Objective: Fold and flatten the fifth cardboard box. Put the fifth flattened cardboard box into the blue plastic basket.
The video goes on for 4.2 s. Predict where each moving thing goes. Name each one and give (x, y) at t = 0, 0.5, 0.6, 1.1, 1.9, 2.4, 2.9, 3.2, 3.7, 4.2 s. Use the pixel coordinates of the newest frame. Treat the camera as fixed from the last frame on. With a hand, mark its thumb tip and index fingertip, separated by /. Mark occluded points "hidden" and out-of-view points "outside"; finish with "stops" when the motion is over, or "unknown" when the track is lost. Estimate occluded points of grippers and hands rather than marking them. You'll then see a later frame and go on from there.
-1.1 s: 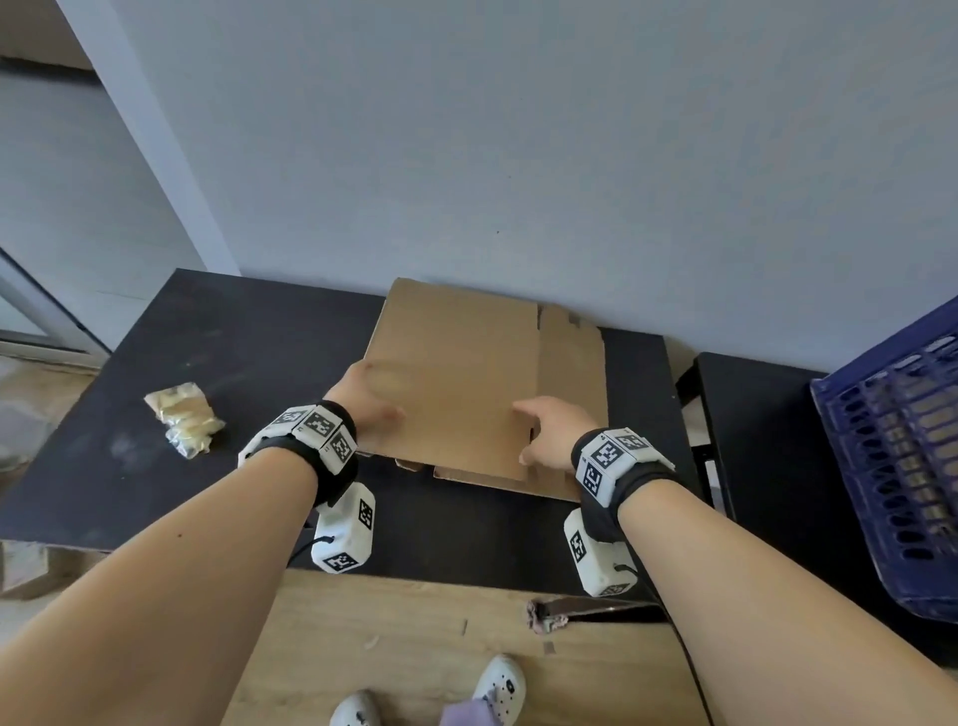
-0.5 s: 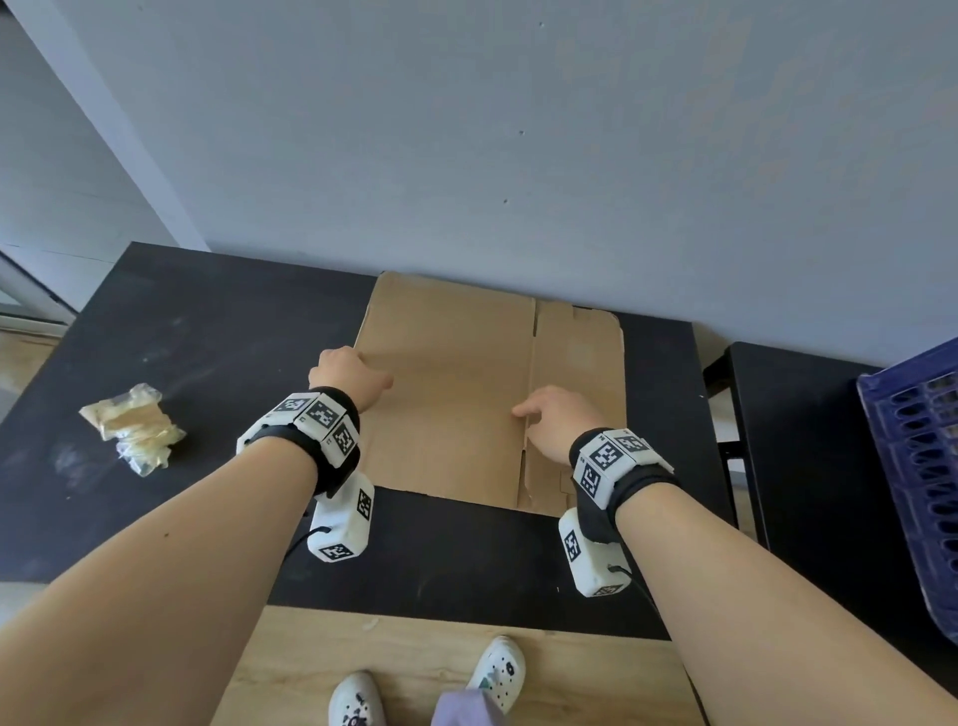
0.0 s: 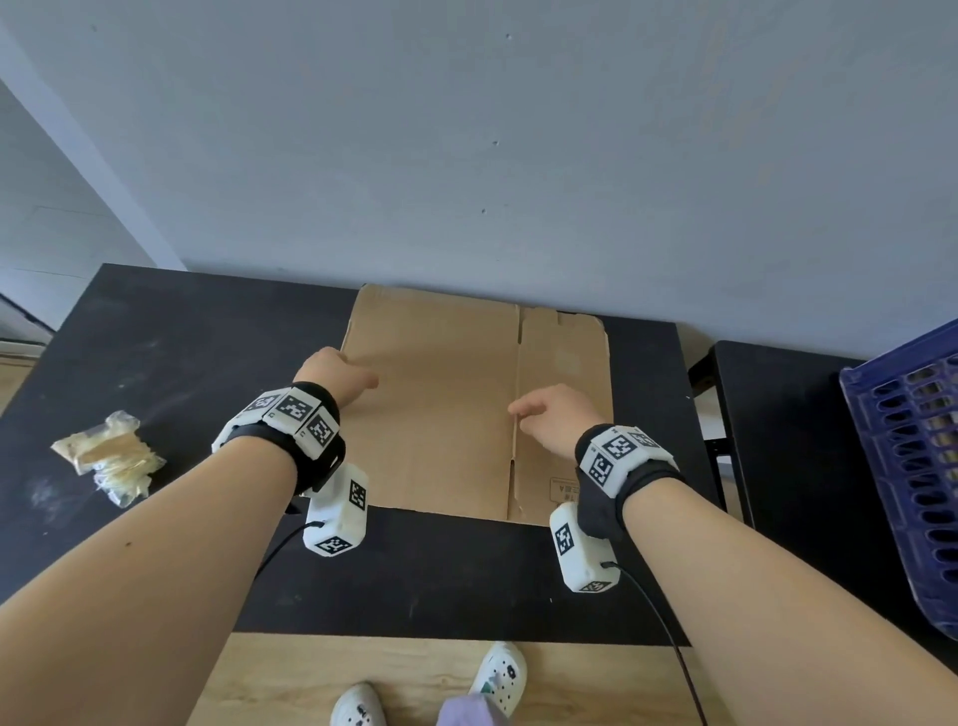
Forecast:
flattened brown cardboard box: (474, 401) (487, 404) (488, 409) (593, 338) hidden hidden outside outside outside outside
left hand: (373, 380)/(350, 368) (383, 380)/(371, 380) (380, 373)/(365, 380) (430, 278)/(408, 327) outside unknown
right hand: (531, 417)/(506, 412) (608, 446)/(635, 428) (604, 445)/(628, 440) (765, 413)/(779, 420) unknown

